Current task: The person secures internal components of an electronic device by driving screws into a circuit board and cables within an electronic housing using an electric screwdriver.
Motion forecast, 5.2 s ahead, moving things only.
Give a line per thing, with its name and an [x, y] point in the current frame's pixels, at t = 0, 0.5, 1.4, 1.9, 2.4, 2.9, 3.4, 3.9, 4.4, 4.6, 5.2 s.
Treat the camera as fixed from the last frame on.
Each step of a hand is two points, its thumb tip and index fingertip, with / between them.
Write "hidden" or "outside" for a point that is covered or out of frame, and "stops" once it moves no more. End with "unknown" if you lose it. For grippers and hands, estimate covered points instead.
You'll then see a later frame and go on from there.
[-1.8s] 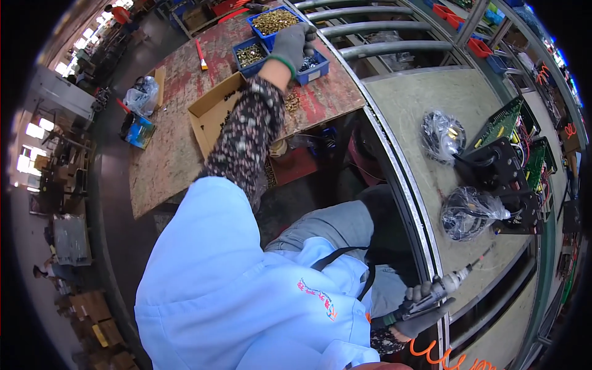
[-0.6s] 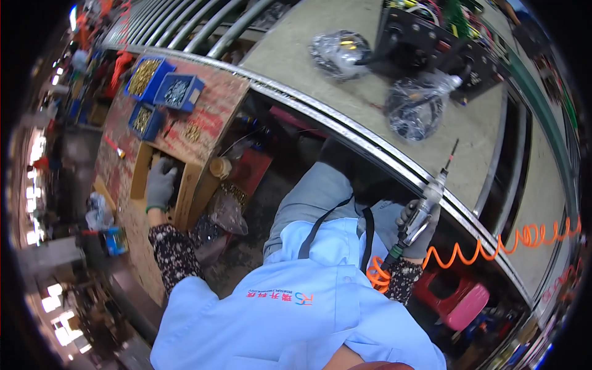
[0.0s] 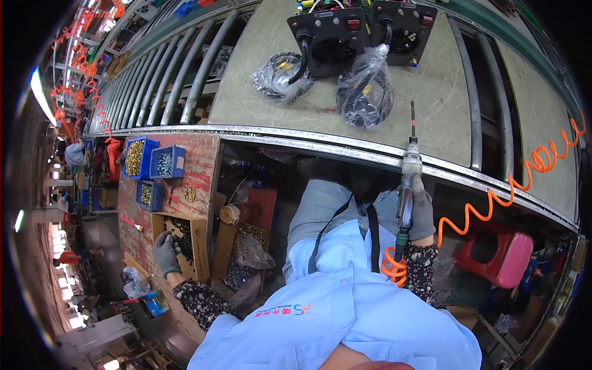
silver pneumatic screwdriver: [408, 187] [424, 195] [362, 204] [364, 209] [353, 176] [338, 158] [338, 150] [342, 150] [343, 150] [342, 150] [345, 155]
coiled black power cable in plastic bag: [364, 94] [364, 94] [364, 94] [364, 94] [374, 92] [403, 98] stops
left hand: [167, 233]/[168, 231] [203, 167]/[215, 161] [300, 100]/[317, 109] [304, 104]/[319, 110] [347, 91]/[350, 100] [291, 106]/[301, 104] [273, 104]/[285, 103] [274, 105]/[285, 104] [273, 104]/[285, 103] [274, 104]/[285, 103] [297, 105]/[306, 103]
right hand: [416, 177]/[401, 188] [440, 192]/[411, 200] [355, 229]/[359, 208] [388, 219]/[353, 224] [362, 186]/[343, 185] [336, 153]/[329, 162] [333, 142]/[327, 154] [338, 143]/[332, 156] [340, 142]/[333, 155] [340, 140]/[332, 155] [335, 156]/[333, 161]

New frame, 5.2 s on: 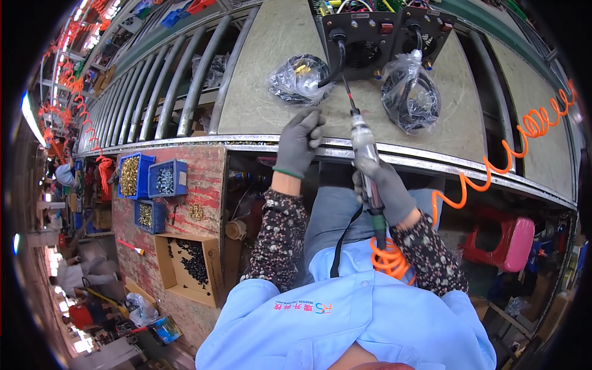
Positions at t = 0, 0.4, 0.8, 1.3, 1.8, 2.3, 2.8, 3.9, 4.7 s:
silver pneumatic screwdriver: [367, 159] [374, 188] [386, 196] [396, 202] [398, 154] [396, 149] [398, 146] [396, 198] [386, 164]
left hand: [310, 110]/[318, 108] [322, 92]/[335, 97] [335, 106]/[340, 110] [348, 115]/[347, 123] [355, 118]/[363, 112] [346, 117]/[355, 114] [343, 109]/[351, 119] [336, 111]/[338, 114] [331, 93]/[348, 98]
right hand: [358, 160]/[354, 166] [372, 206]/[370, 204] [385, 216]/[382, 209] [392, 228]/[390, 214] [387, 159]/[386, 164] [385, 149]/[385, 157] [390, 143]/[386, 153] [390, 227]/[389, 210] [382, 184]/[374, 179]

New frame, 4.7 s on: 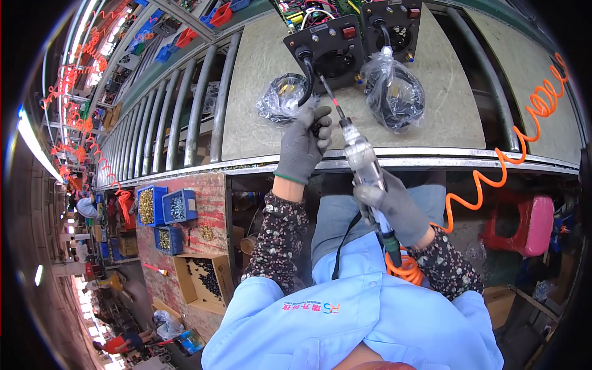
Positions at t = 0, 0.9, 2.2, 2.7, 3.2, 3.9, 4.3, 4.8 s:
silver pneumatic screwdriver: [365, 169] [349, 149] [358, 156] [400, 197] [418, 205] [450, 170] [415, 146] [403, 134]
coiled black power cable in plastic bag: [395, 94] [395, 94] [395, 94] [395, 94] [395, 94] [386, 96] [352, 103] [355, 103]
left hand: [309, 109]/[327, 109] [285, 126]/[300, 123] [282, 125]/[296, 120] [337, 99]/[341, 105] [362, 119]/[357, 123] [377, 92]/[366, 97] [338, 96]/[329, 95] [339, 100]/[332, 87]
right hand: [360, 191]/[358, 185] [334, 158]/[340, 167] [349, 172]/[351, 176] [396, 230]/[394, 205] [411, 242]/[416, 208] [445, 184]/[435, 179] [409, 140]/[406, 153] [393, 128]/[394, 146]

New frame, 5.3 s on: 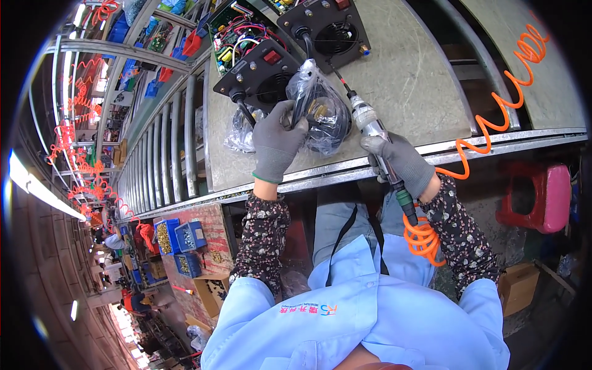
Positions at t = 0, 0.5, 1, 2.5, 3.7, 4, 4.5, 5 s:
silver pneumatic screwdriver: [375, 139] [379, 137] [372, 135] [394, 190] [396, 126] [394, 123] stops
left hand: [303, 120]/[295, 106] [304, 121]/[298, 108] [306, 121]/[303, 110] [309, 93]/[315, 86] [299, 124]/[307, 106] [282, 132]/[292, 121] [268, 137]/[284, 132] [273, 145]/[289, 136]
right hand: [361, 141]/[368, 149] [362, 141]/[372, 147] [359, 132]/[366, 149] [388, 236]/[387, 199] [379, 130]/[388, 133] [376, 127]/[386, 130] [379, 126]/[387, 131] [380, 119]/[386, 130]

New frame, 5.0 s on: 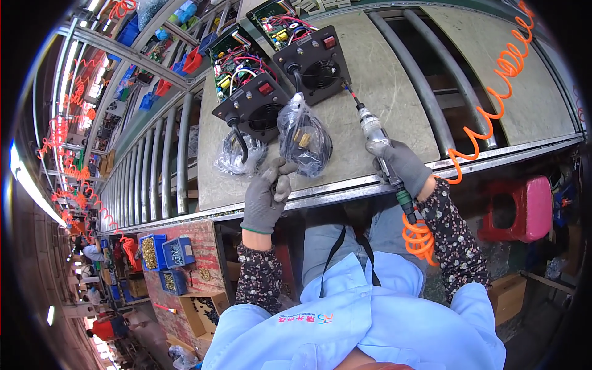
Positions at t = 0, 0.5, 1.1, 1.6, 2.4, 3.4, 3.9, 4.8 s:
silver pneumatic screwdriver: [380, 146] [381, 176] [368, 208] [360, 175] [335, 156] [364, 151] [393, 155] [380, 142]
left hand: [269, 166]/[283, 159] [286, 137]/[295, 133] [283, 121]/[291, 123] [284, 113]/[297, 111] [276, 122]/[286, 117] [323, 140]/[322, 131] [391, 195]/[391, 189] [382, 169]/[373, 190]
right hand: [367, 144]/[372, 155] [372, 194]/[373, 190] [367, 243]/[363, 211] [352, 193]/[350, 193] [320, 163]/[318, 165] [368, 132]/[350, 145] [341, 126]/[332, 137] [379, 130]/[370, 143]

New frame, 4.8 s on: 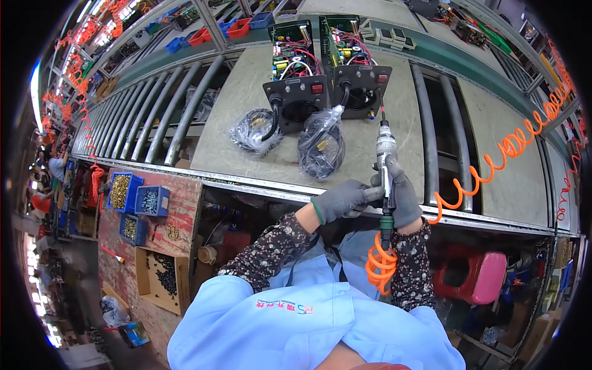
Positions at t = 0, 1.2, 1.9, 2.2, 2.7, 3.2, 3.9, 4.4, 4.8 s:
silver pneumatic screwdriver: [386, 168] [388, 165] [383, 186] [407, 186] [402, 178] [393, 165] [393, 164] [391, 163] [389, 165]
left hand: [381, 189]/[366, 203] [375, 181]/[372, 193] [351, 108]/[360, 114] [379, 96]/[383, 101] [371, 91]/[375, 96] stops
right hand: [389, 160]/[376, 167] [407, 152]/[374, 162] [398, 193]/[372, 197] [418, 188]/[395, 188] [410, 181]/[391, 185] [396, 163]/[381, 172] [403, 161]/[382, 168] stops

